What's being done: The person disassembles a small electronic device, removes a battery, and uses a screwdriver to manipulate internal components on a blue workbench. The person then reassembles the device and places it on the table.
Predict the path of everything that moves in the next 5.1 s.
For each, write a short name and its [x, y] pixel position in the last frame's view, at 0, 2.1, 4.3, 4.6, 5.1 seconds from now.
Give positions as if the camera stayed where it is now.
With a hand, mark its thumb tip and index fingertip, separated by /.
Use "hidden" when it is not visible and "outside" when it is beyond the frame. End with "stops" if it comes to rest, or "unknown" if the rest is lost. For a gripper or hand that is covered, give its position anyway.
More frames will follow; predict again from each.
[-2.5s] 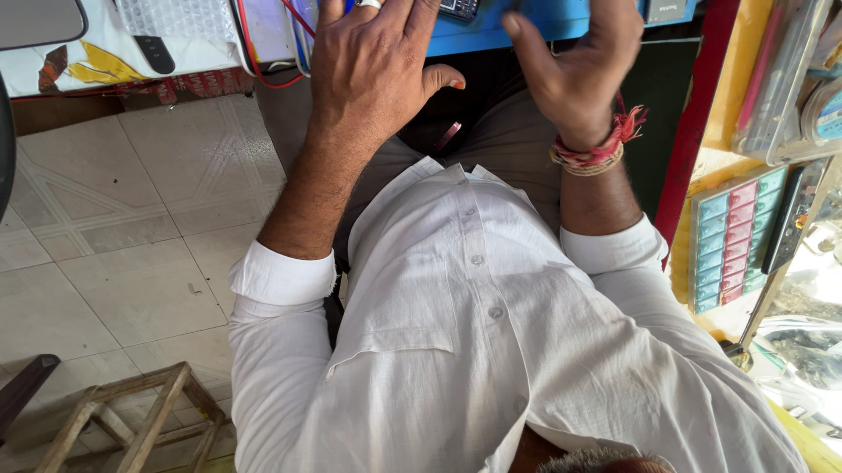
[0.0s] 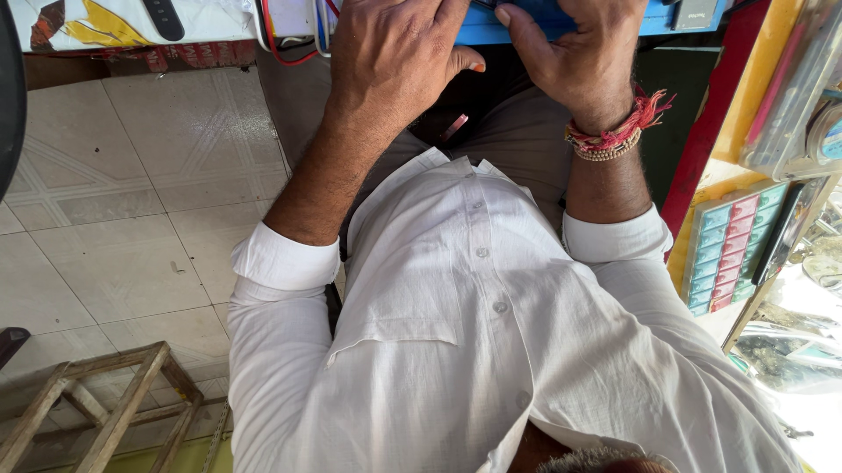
left hand: [482, 59]/outside [483, 62]/outside [452, 44]/[440, 9] [414, 15]/[418, 15] [395, 24]/[401, 16]
right hand: [513, 13]/[532, 6] [508, 27]/outside outside [475, 28]/[492, 34] [474, 34]/[497, 36]

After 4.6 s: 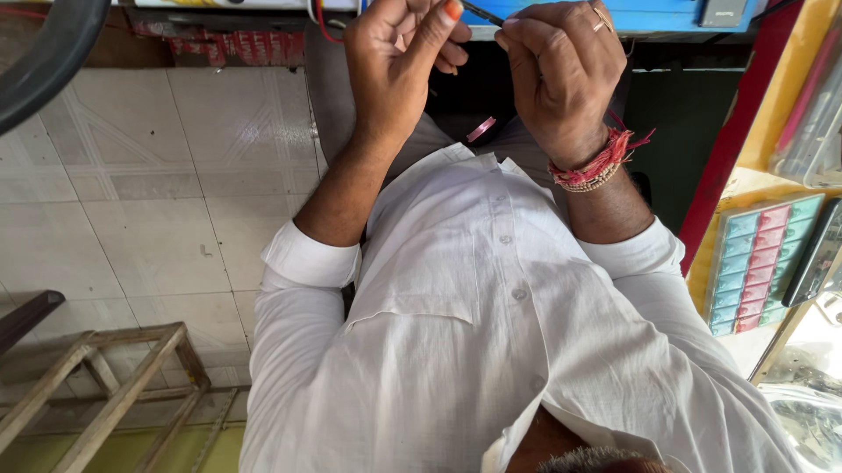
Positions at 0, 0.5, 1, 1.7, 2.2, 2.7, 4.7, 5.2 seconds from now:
thin dark circuit board: [482, 13] [475, 26] [480, 25] [477, 29] [494, 13] outside [491, 3] [497, 74]
left hand: [448, 8]/[452, 9] [430, 17]/[437, 11] [430, 15]/[436, 12] [443, 25]/[444, 13] unknown
right hand: [503, 23]/[518, 27] [503, 30]/[523, 31] [505, 30]/[524, 34] [499, 33]/[518, 40] [526, 3]/[534, 6] [522, 0]/[535, 9] outside/[547, 4] [520, 15]/[522, 22]

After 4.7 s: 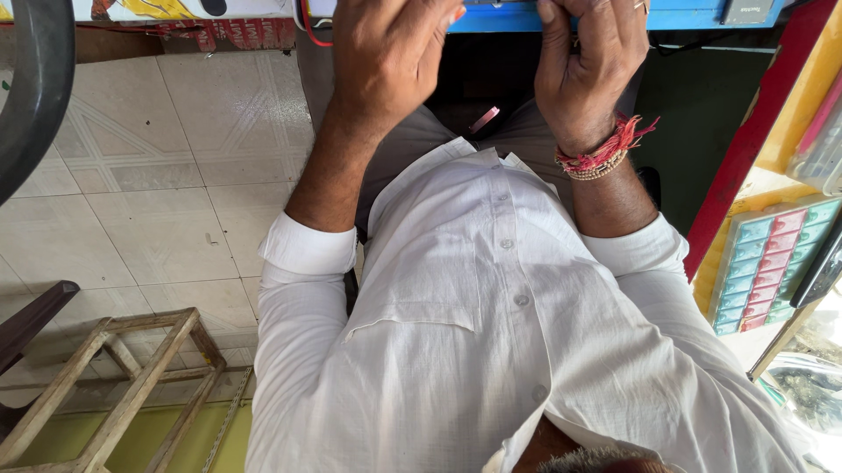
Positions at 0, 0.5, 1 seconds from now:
thin dark circuit board: [497, 3] [503, 82] [483, 28]
right hand: outside/[558, 5] [528, 18]/[531, 27] [489, 56]/[515, 50]

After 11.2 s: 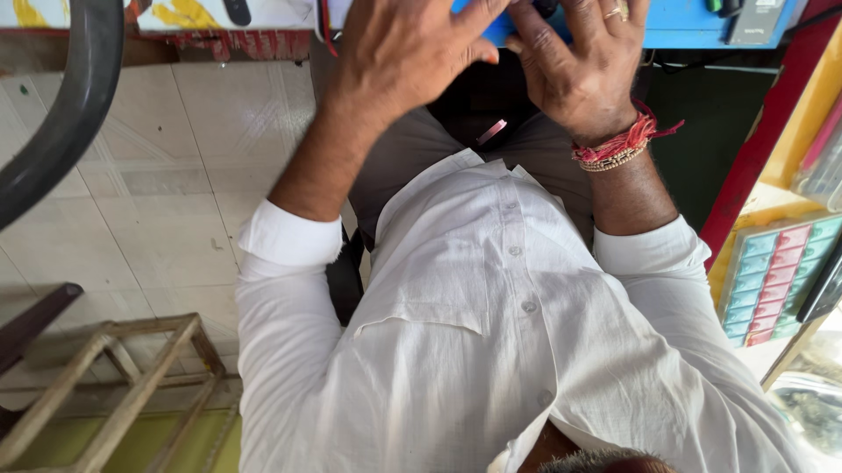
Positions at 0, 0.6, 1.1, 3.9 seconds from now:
small black mobile phone: [537, 5] [536, 0] hidden outside
left hand: [488, 59]/outside [495, 68]/outside [482, 68]/outside [494, 100]/outside
right hand: [520, 39]/outside [553, 24]/outside [569, 28]/[561, 10] unknown

